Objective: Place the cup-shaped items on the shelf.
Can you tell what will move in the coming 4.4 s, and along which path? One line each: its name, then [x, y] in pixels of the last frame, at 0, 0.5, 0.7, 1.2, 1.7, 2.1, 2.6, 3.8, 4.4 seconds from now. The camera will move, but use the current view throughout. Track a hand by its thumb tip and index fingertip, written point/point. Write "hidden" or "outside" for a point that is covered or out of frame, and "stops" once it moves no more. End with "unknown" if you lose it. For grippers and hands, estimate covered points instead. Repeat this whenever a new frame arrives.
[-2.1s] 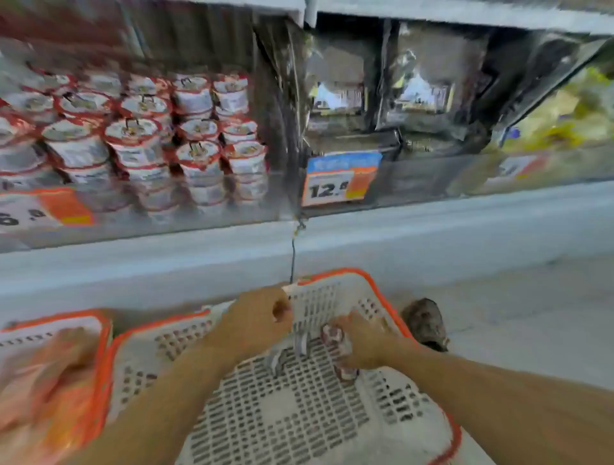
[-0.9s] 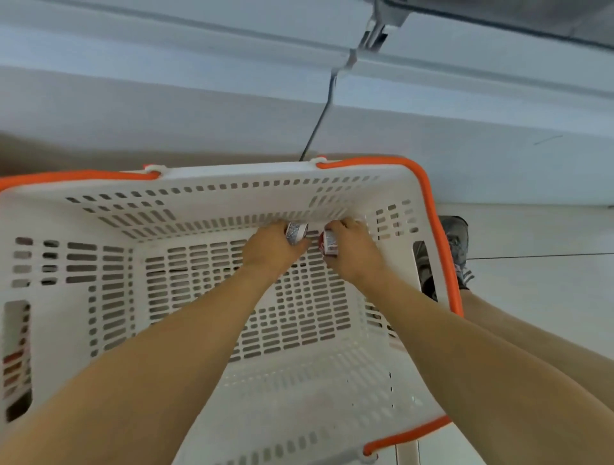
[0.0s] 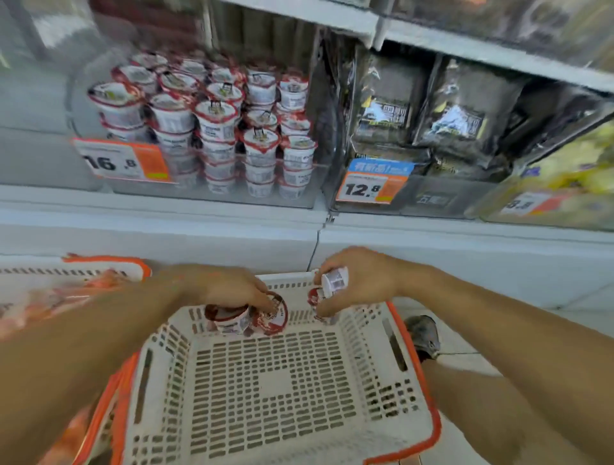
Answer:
small white cups with red lids: [329, 290] [281, 83] [270, 77] [295, 96] [295, 94] [295, 92] [295, 92] hidden hidden
small white cups with red lids: [249, 317] [220, 134] [218, 127] [224, 110] [260, 93] [267, 107] [262, 117] [218, 116] [218, 116]
left hand: [280, 306]/[266, 315] [228, 94]/[234, 132] [230, 90]/[231, 123] [238, 65]/[224, 77] [282, 56]/[272, 67] [291, 100]/[275, 67] [278, 136]/[281, 101] [280, 119]/[277, 90] [213, 89]/[195, 64]
right hand: [312, 310]/[311, 279] [253, 105]/[280, 92] [235, 100]/[276, 87] [300, 126]/[300, 78] [275, 107]/[269, 51] [294, 134]/[308, 119] [297, 148]/[299, 127] [272, 100]/[279, 76] [240, 87]/[261, 72]

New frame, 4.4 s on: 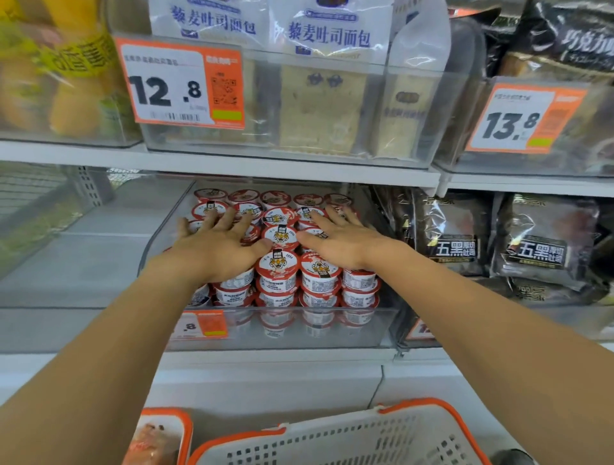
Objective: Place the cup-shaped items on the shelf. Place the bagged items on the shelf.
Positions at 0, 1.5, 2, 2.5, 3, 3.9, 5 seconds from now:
bunch of orange snack packets: hidden hidden outside outside outside outside [163, 440]
left hand: [272, 239]/[251, 212] [186, 326]/[183, 326] outside outside outside outside/[186, 409] [166, 373]/[176, 344]
right hand: [297, 233]/[312, 210] [265, 322]/[257, 305] outside outside outside outside/[206, 384] [232, 380]/[233, 333]

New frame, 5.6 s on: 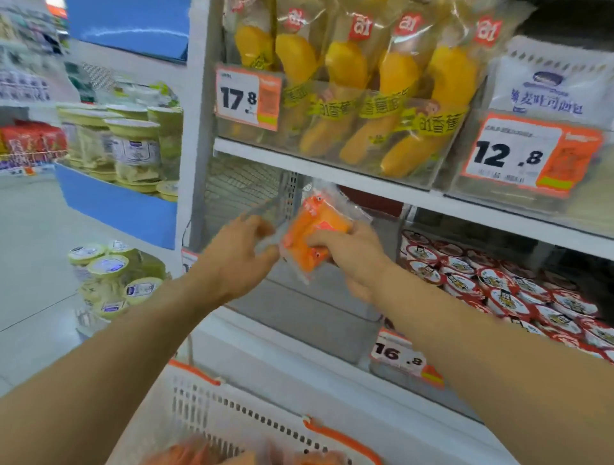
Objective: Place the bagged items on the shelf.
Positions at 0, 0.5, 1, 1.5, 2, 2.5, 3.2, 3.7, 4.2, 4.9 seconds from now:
bunch of orange snack packets: [315, 230] [268, 219] [269, 222] stops
left hand: [282, 241]/[279, 232] [260, 282]/[257, 276] [251, 292]/[244, 286] [252, 288]/[243, 286] [253, 336]/[263, 330] outside outside outside outside outside
right hand: [306, 249]/[309, 237] [259, 231]/[281, 217] [268, 223]/[292, 209] [272, 218]/[291, 218] [286, 445]/[297, 457] outside outside outside outside outside

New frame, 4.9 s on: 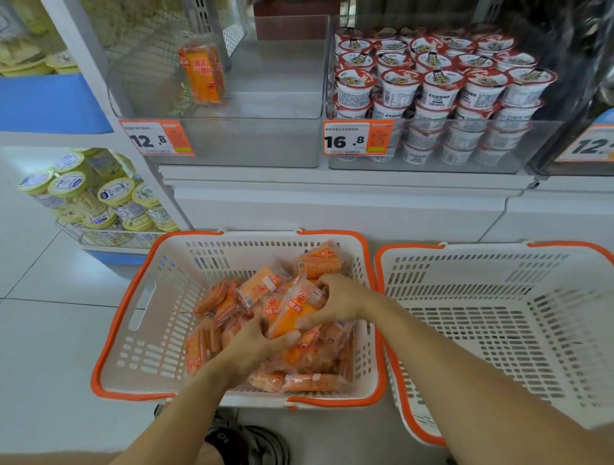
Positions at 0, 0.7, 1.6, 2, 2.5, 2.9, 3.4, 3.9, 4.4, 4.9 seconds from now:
bunch of orange snack packets: [291, 314] [281, 300] [291, 281] [282, 269] [242, 270] [255, 212] [218, 177] [205, 72] [194, 80] [189, 86]
left hand: [301, 335]/[297, 325] [284, 299]/[280, 301] [279, 283]/[281, 276] [290, 264]/[271, 253] [237, 247]/[242, 218] [250, 178]/[259, 174] [202, 173]/[213, 125] [158, 130]/[148, 97] [177, 130]/[168, 119] [171, 127]/[167, 120]
right hand: [295, 325]/[310, 293] [289, 279]/[275, 288] [303, 272]/[301, 263] [286, 259]/[278, 258] [244, 217]/[254, 200] [263, 175]/[256, 166] [215, 172]/[196, 102] [196, 82]/[226, 18] [184, 77]/[196, 47] [178, 98]/[184, 40]

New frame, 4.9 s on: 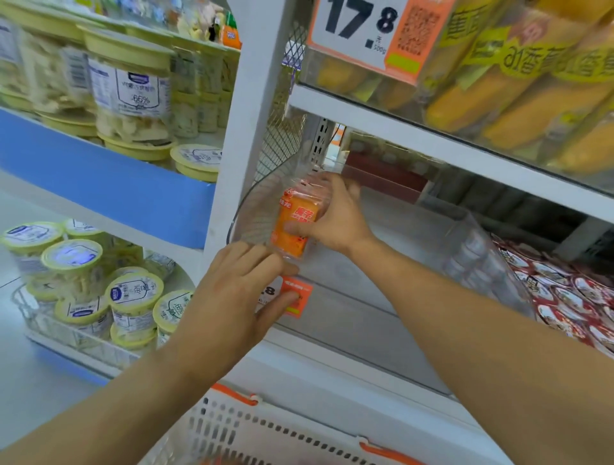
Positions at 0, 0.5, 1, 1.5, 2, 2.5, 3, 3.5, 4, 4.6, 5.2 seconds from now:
bunch of orange snack packets: hidden hidden hidden outside outside outside outside outside outside [513, 449] outside
left hand: [298, 291]/[289, 275] [296, 291]/[289, 272] [342, 317]/[350, 295] outside outside/[276, 461] outside outside outside [544, 462]/[501, 443] [532, 394]/[440, 380] outside/[416, 435]
right hand: [286, 230]/[317, 177] [284, 239]/[323, 185] [415, 298]/[424, 284] outside outside outside outside outside outside/[549, 432] outside/[497, 421] outside/[500, 434]

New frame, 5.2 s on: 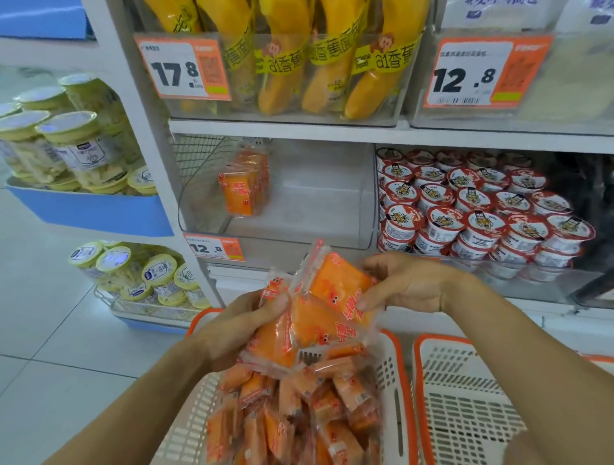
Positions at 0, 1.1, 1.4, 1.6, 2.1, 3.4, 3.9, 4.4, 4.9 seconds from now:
bunch of orange snack packets: [309, 312] [325, 298] [323, 307] [331, 316] [335, 316] [238, 203] [232, 207] [225, 211] [225, 211]
left hand: [298, 300]/[298, 302] [322, 321]/[321, 307] [310, 319]/[312, 313] [318, 322]/[309, 310] [322, 313]/[323, 308] [223, 245]/[210, 232] [221, 242]/[208, 229] [218, 250]/[212, 238] [298, 448]/[291, 414]
right hand: [357, 316]/[341, 290] [355, 292]/[346, 279] [383, 289]/[379, 257] [404, 303]/[380, 268] [354, 287]/[350, 271] [233, 220]/[245, 170] [216, 214]/[248, 196] [295, 252]/[293, 252] outside/[346, 432]

